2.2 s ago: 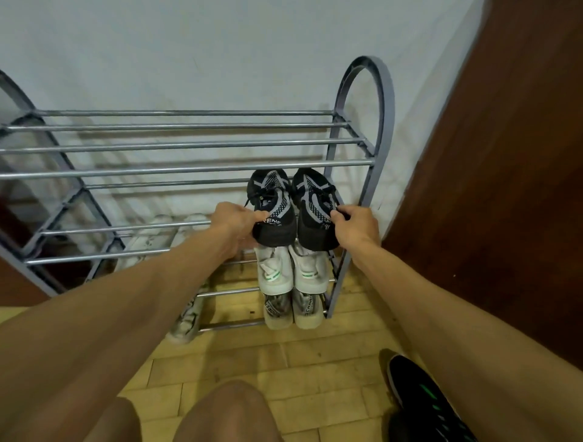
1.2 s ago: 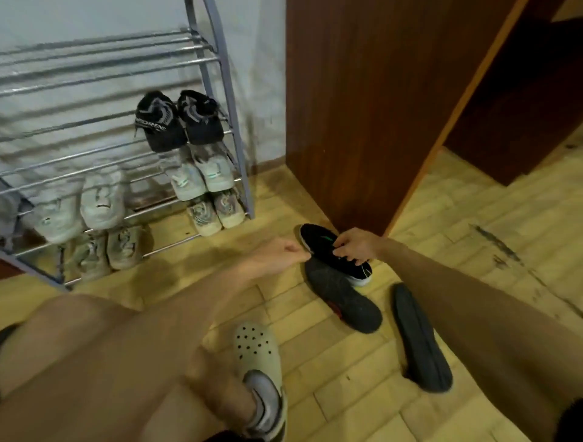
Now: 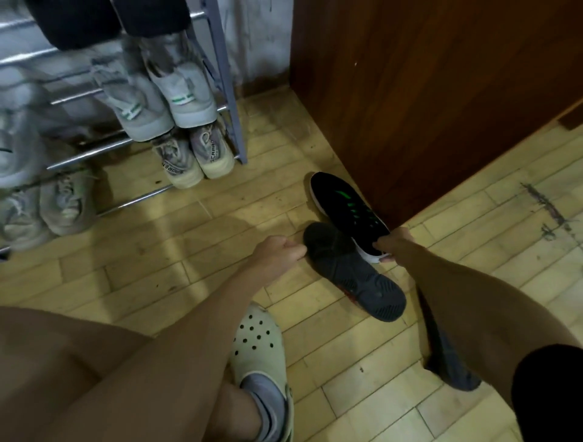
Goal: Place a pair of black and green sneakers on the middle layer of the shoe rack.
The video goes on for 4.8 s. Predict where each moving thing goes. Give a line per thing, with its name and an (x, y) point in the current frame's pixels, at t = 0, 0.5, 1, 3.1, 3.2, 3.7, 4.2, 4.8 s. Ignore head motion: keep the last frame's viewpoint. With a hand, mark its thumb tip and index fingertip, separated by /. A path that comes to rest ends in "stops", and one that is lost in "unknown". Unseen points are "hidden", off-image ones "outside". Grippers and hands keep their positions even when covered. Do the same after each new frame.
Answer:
black and green sneaker: (350, 215) (271, 180) outside outside outside outside outside outside
left hand: (305, 248)/(304, 252) (265, 218)/(256, 216) outside outside outside outside outside outside
right hand: (375, 246)/(385, 242) (323, 217)/(334, 214) outside outside outside outside outside outside

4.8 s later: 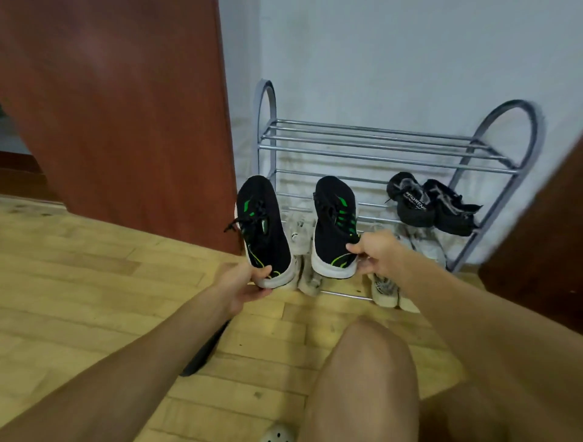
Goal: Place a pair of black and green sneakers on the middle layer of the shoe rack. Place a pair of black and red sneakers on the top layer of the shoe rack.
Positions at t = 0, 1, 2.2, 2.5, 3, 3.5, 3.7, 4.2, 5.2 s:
black and green sneaker: (334, 226) (344, 198) (333, 190) stops
black and green sneaker: (264, 231) (302, 195) (301, 184) stops
black and red sneaker: (130, 384) (130, 384) (130, 384) (130, 384) (126, 396) (132, 399) (151, 399) (174, 402) (173, 317)
left hand: (273, 274)/(267, 274) (300, 217)/(290, 217) (253, 221)/(248, 219) (196, 277)/(195, 276) (119, 393)/(115, 383) (113, 420)/(96, 413) (142, 427)/(132, 415) (161, 437)/outside (159, 367)/(161, 370)
right hand: (348, 252)/(350, 249) (353, 217)/(354, 215) (320, 209)/(317, 214) (243, 276)/(244, 282) (189, 370)/(192, 369) (208, 370)/(206, 370) (193, 371)/(192, 374) (208, 384)/(202, 393) (167, 358)/(183, 346)

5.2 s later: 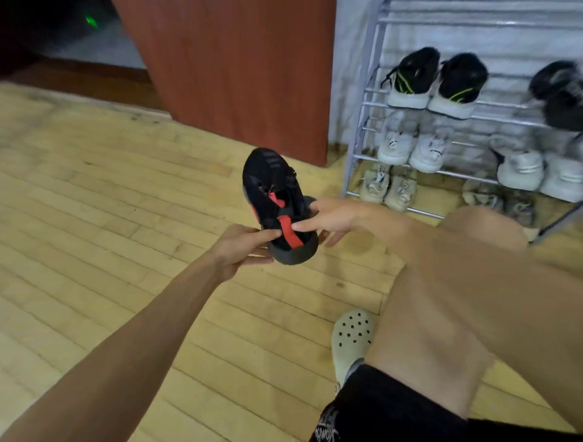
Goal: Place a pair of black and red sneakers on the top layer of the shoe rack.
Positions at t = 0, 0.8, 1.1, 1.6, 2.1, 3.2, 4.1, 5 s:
black and red sneaker: (279, 206) outside outside outside outside (556, 349) outside outside
left hand: (282, 232)/(281, 238) outside outside outside outside (552, 371)/(520, 352) outside outside
right hand: (289, 226)/(296, 223) outside outside outside outside outside outside outside

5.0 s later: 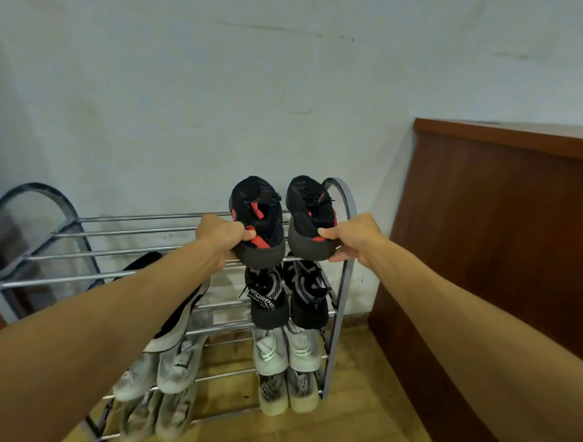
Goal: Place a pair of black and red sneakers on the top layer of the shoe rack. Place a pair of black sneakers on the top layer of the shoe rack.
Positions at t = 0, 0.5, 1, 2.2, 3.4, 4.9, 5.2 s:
left hand: (256, 236)/(247, 233) (251, 234)/(249, 236) (355, 355)/(363, 355) outside outside outside outside
right hand: (315, 234)/(325, 234) (324, 235)/(322, 241) (405, 384)/(397, 379) outside outside outside outside

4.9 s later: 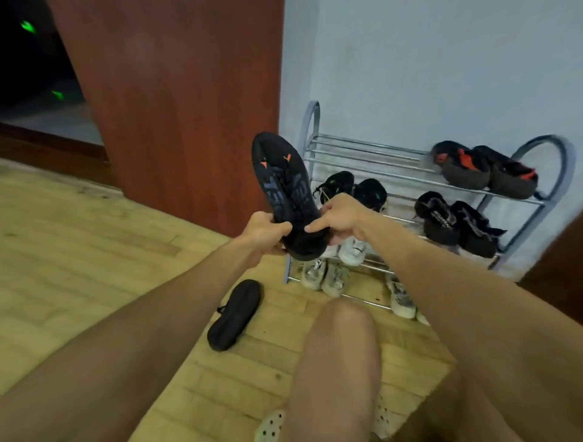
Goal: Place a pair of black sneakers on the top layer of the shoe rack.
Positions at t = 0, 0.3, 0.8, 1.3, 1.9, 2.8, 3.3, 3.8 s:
black sneaker with orange marks: (290, 196) (244, 225) (269, 263) (280, 267) (258, 290) (275, 289) (244, 255) (360, 129)
black sneaker with orange marks: (234, 314) (234, 314) (234, 314) (244, 318) (224, 346) (244, 359) (205, 287) (291, 147)
left hand: (289, 229)/(293, 226) (249, 251)/(253, 257) (214, 326)/(207, 316) (244, 344)/(227, 338) (223, 398)/(216, 374) (242, 393)/(236, 396) (210, 315)/(201, 315) (285, 169)/(279, 170)
right hand: (303, 230)/(312, 225) (268, 264)/(274, 257) (277, 303)/(280, 301) (275, 302)/(283, 301) (269, 320)/(274, 316) (280, 319)/(287, 315) (268, 282)/(271, 265) (361, 176)/(366, 169)

